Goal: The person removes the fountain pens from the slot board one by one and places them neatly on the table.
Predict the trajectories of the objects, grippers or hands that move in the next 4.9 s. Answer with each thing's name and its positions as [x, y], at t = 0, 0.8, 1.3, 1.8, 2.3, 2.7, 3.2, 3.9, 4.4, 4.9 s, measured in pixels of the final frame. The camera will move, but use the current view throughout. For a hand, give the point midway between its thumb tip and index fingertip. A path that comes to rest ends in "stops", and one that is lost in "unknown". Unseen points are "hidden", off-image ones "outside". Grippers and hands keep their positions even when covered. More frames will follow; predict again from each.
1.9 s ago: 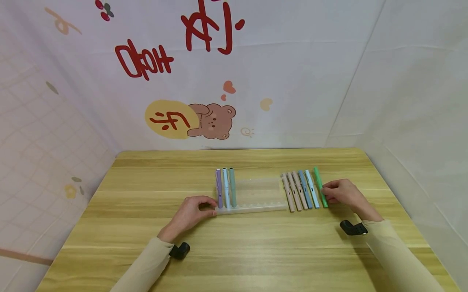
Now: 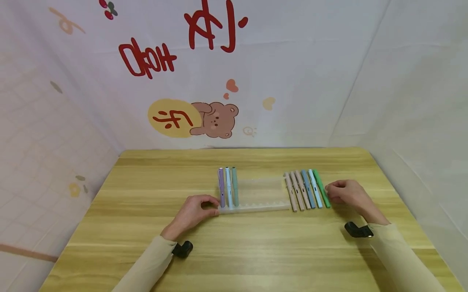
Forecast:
right hand: [329, 189] [322, 177] [299, 186] [269, 197] [249, 201] [242, 199] [236, 196] [235, 197] [235, 196] [237, 191]

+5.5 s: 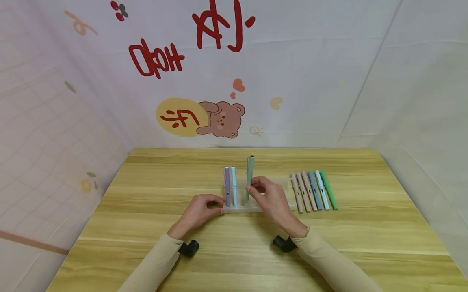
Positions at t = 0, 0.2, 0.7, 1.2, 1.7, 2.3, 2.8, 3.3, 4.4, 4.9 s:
gray-green fountain pen: [249, 178] [253, 176] [266, 173] [282, 170] [299, 169] [319, 170] [329, 171] [337, 176] [335, 187] [334, 188]
right hand: [247, 187] [251, 186] [265, 183] [281, 180] [297, 180] [318, 179] [331, 179] [341, 183] [341, 192] [341, 193]

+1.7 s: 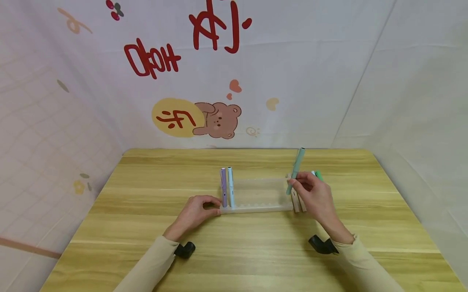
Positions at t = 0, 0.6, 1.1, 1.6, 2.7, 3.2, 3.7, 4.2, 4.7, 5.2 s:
gray-green fountain pen: [295, 170] [315, 171] [325, 171] [332, 177] [331, 188] [330, 189] [329, 189] [320, 193] stops
right hand: [293, 180] [314, 180] [327, 180] [336, 183] [336, 192] [336, 193] [336, 191] [332, 184] [317, 184] [295, 191]

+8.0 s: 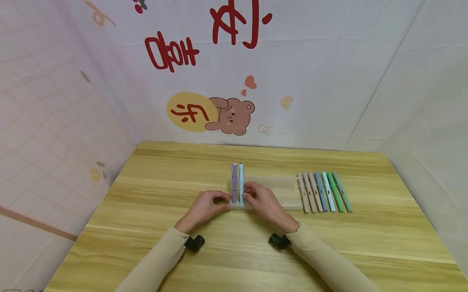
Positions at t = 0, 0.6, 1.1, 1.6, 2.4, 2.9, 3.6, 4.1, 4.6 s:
light blue fountain pen: [241, 183] [242, 183] [244, 181] [250, 177] [272, 174] [287, 174] [308, 171] [324, 172] [339, 173]
right hand: [243, 192] [242, 194] [243, 191] [249, 187] [271, 185] [287, 185] [308, 183] [324, 183] [338, 184]

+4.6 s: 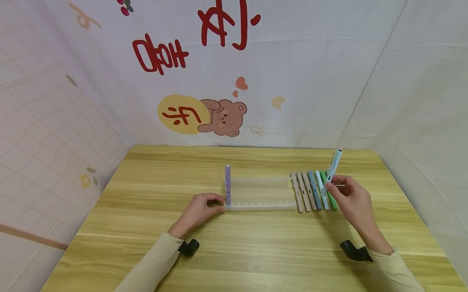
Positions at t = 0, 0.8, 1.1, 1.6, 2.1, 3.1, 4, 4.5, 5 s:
light blue fountain pen: [331, 173] [345, 170] [351, 172] [354, 177] [349, 182] [342, 186] [338, 187] [328, 186] [328, 186]
right hand: [331, 183] [347, 183] [353, 185] [357, 187] [352, 191] [346, 194] [348, 194] [332, 184] [293, 190]

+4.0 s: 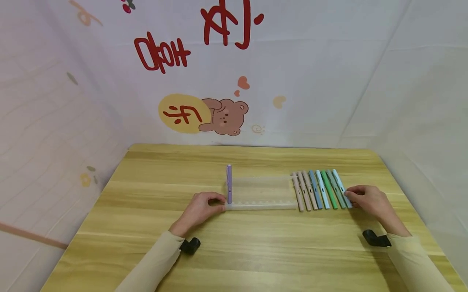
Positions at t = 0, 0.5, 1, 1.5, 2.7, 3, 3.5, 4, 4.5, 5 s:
right hand: [349, 194] [334, 184] [295, 190] [267, 198] [234, 195] [231, 194] [229, 195] [228, 195] [229, 193] [230, 189]

